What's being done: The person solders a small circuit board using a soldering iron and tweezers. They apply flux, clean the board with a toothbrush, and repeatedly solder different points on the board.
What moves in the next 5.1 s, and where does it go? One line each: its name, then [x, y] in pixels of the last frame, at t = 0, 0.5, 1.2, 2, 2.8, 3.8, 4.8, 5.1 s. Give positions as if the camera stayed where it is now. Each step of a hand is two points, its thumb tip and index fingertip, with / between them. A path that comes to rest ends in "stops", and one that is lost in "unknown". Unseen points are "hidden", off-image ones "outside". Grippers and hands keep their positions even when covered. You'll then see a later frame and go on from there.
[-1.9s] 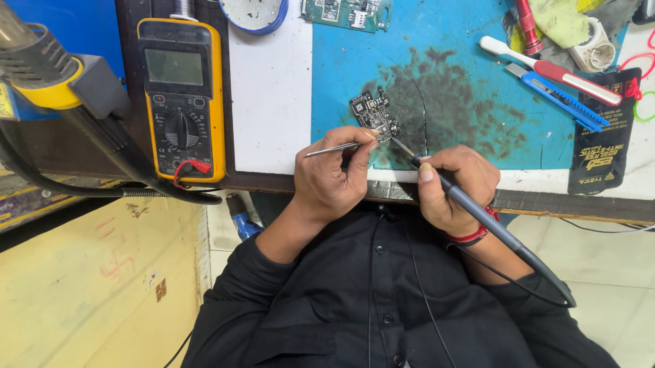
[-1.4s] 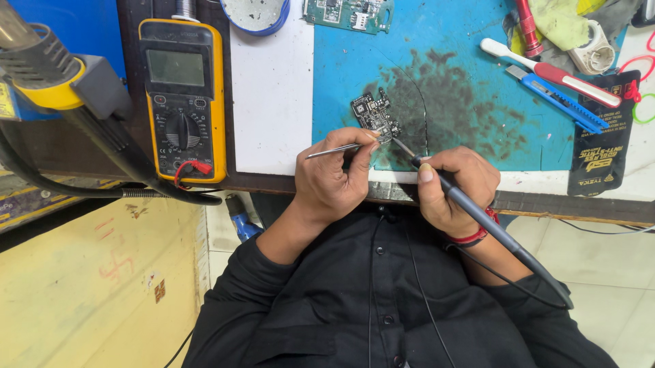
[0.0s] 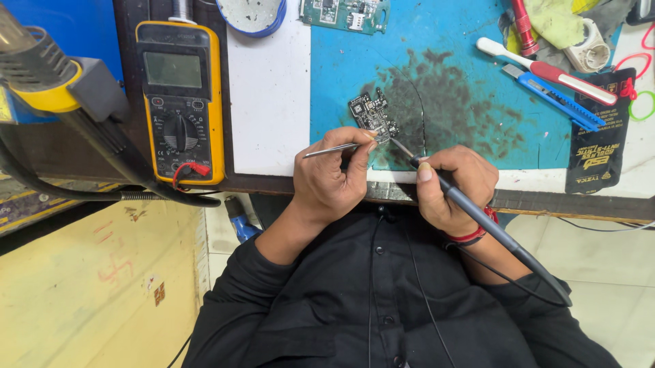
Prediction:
grey soldering iron: [471, 208] [470, 209] [469, 208] [468, 208] [467, 208] [465, 210] [452, 202] [458, 214]
right hand: [423, 161]/[430, 164] [423, 161]/[430, 164] [422, 162]/[429, 163] [421, 161]/[428, 163] [418, 162]/[427, 163] [418, 163]/[429, 164] [404, 173]/[424, 156] [402, 179]/[418, 168]

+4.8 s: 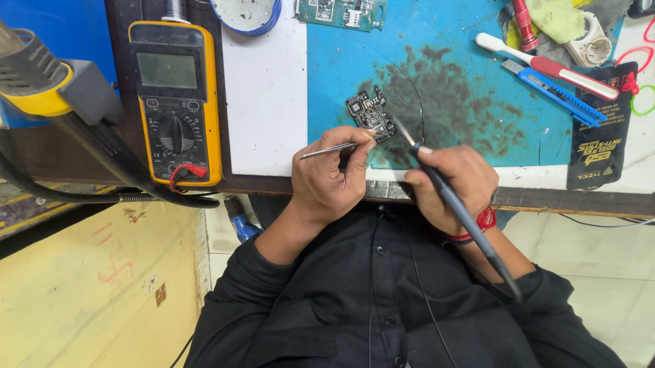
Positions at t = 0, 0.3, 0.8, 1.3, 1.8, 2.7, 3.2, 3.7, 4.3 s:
grey soldering iron: [452, 200] [459, 212] stops
right hand: [403, 172]/[424, 154] [402, 177]/[418, 166] stops

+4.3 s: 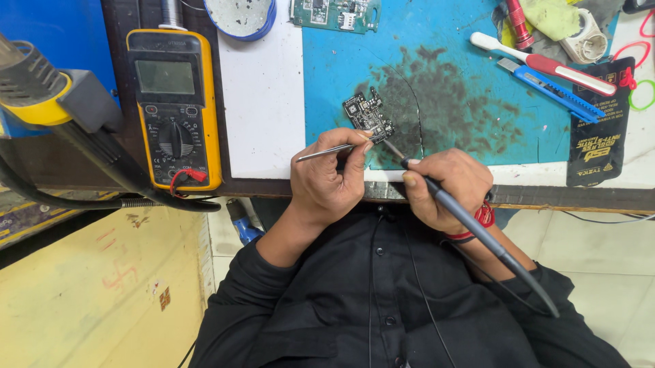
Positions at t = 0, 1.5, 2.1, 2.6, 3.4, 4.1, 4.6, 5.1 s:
grey soldering iron: [456, 211] [459, 208] [462, 206] [458, 207] [458, 207] [431, 186] hidden hidden
metal tweezers: [335, 150] [335, 149] [334, 149] [335, 149] [335, 149] [288, 153] [271, 252] [337, 167]
left hand: [368, 142]/[358, 136] [368, 141]/[358, 137] [368, 141]/[358, 136] [369, 142]/[358, 136] [369, 142]/[359, 136] [321, 148]/[312, 138] [299, 248]/[294, 233] [345, 187]/[336, 156]
right hand: [404, 169]/[418, 166] [406, 165]/[419, 165] [410, 163]/[422, 162] [406, 165]/[421, 162] [406, 164]/[419, 162] [376, 150]/[387, 131] unknown

